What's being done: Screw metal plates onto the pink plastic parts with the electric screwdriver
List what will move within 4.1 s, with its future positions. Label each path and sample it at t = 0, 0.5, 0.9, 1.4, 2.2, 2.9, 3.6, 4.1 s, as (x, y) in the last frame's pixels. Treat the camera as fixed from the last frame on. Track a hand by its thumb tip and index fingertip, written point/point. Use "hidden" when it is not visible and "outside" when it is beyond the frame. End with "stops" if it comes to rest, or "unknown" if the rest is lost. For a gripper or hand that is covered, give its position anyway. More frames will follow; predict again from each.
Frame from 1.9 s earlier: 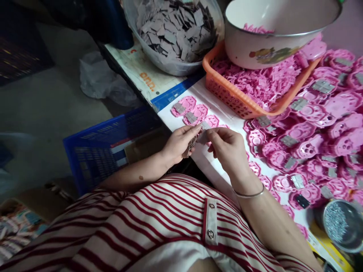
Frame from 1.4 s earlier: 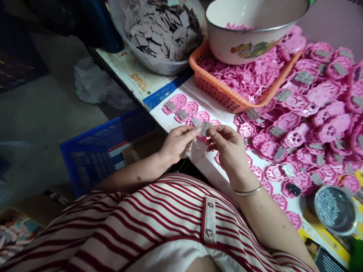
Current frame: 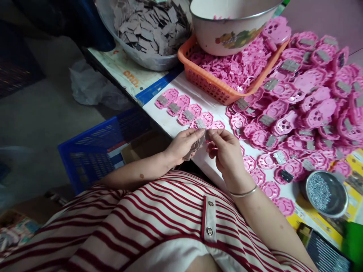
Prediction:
stack of metal plates: (195, 147) (189, 150) (186, 147) (189, 153) (193, 145) (197, 159) (193, 157) (197, 160)
small metal plate: hidden hidden hidden hidden hidden (219, 143) (214, 145) (222, 150)
left hand: (207, 126)/(201, 138) (207, 134)/(208, 133) (205, 126)/(199, 141) (207, 135)/(205, 141) (201, 123)/(204, 127) (213, 140)/(209, 146) (208, 138)/(209, 142) (215, 141)/(211, 151)
right hand: (208, 128)/(210, 135) (216, 133)/(214, 130) (210, 143)/(200, 133) (210, 139)/(210, 136) (206, 132)/(208, 141) (228, 140)/(227, 142) (222, 145)/(223, 147) (229, 148)/(227, 149)

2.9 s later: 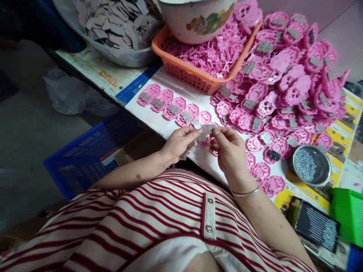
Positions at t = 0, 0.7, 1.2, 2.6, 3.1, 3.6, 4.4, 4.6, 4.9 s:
stack of metal plates: (188, 150) (184, 148) (187, 151) (201, 162) (201, 165) (198, 171) (210, 153) (212, 156) (215, 159)
small metal plate: (206, 131) (203, 134) (210, 137) (205, 138) stops
small metal plate: hidden hidden hidden (214, 150) (218, 158) (221, 160) hidden hidden hidden
left hand: (201, 129)/(197, 136) (195, 127)/(198, 131) (203, 130)/(200, 140) (217, 140)/(215, 151) (218, 152)/(216, 161) (222, 153)/(217, 160) (216, 133)/(222, 142) (216, 139)/(224, 147) (218, 143)/(226, 152)
right hand: (214, 126)/(214, 129) (211, 133)/(213, 135) (216, 134)/(216, 136) (221, 149)/(218, 154) (220, 165)/(222, 158) (226, 164)/(225, 163) (214, 171)/(218, 158) (219, 162)/(219, 156) (215, 167)/(221, 157)

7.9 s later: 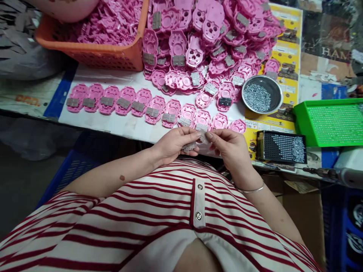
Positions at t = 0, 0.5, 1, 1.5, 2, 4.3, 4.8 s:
stack of metal plates: (190, 145) (195, 142) (194, 153) (191, 154) (191, 152) hidden hidden
electric screwdriver: (351, 178) (351, 178) (351, 178) (351, 178) (351, 178) hidden outside
small metal plate: hidden hidden (203, 136) (211, 145) (226, 133) (245, 155) (245, 155)
left hand: (200, 134)/(200, 136) (201, 140)/(205, 126) (213, 141)/(209, 142) (206, 140)/(204, 143) (208, 138)/(203, 142) (225, 145)/(230, 135) (248, 155)/(257, 143)
right hand: (207, 130)/(204, 135) (225, 130)/(223, 129) (208, 133)/(206, 132) (211, 142)/(209, 135) (233, 132)/(234, 134) unknown

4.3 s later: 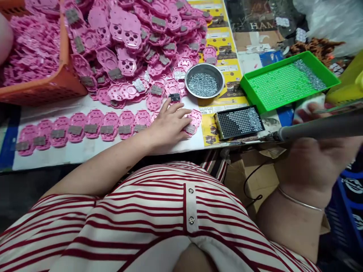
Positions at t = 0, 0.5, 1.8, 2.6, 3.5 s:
electric screwdriver: hidden (340, 122) (301, 134) (306, 129) (301, 130)
left hand: (190, 133)/(192, 122) (212, 135)/(216, 121) (204, 131)/(204, 129) (208, 137)/(206, 134) (207, 137)/(205, 133)

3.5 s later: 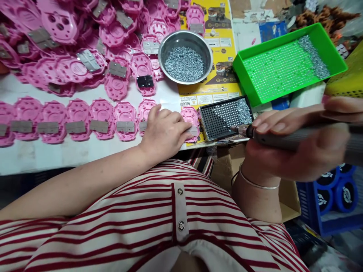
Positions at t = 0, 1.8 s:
electric screwdriver: (318, 141) (306, 125)
right hand: (316, 120)/(314, 107) (292, 116)/(306, 88)

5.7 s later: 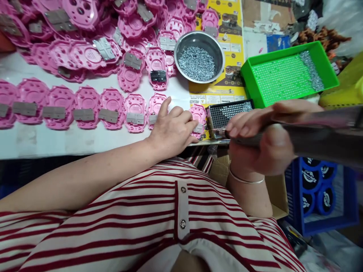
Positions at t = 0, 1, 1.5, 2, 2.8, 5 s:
electric screwdriver: (306, 136) (318, 150) (276, 124) (273, 122) (331, 132) hidden
left hand: (196, 134)/(197, 125) (192, 133)/(203, 115) (191, 131)/(203, 106) (191, 130)/(202, 105) (192, 133)/(201, 107) (195, 133)/(196, 122)
right hand: (263, 132)/(265, 115) (314, 134)/(316, 127) (222, 123)/(220, 103) (216, 120)/(207, 103) (307, 103)/(304, 97) unknown

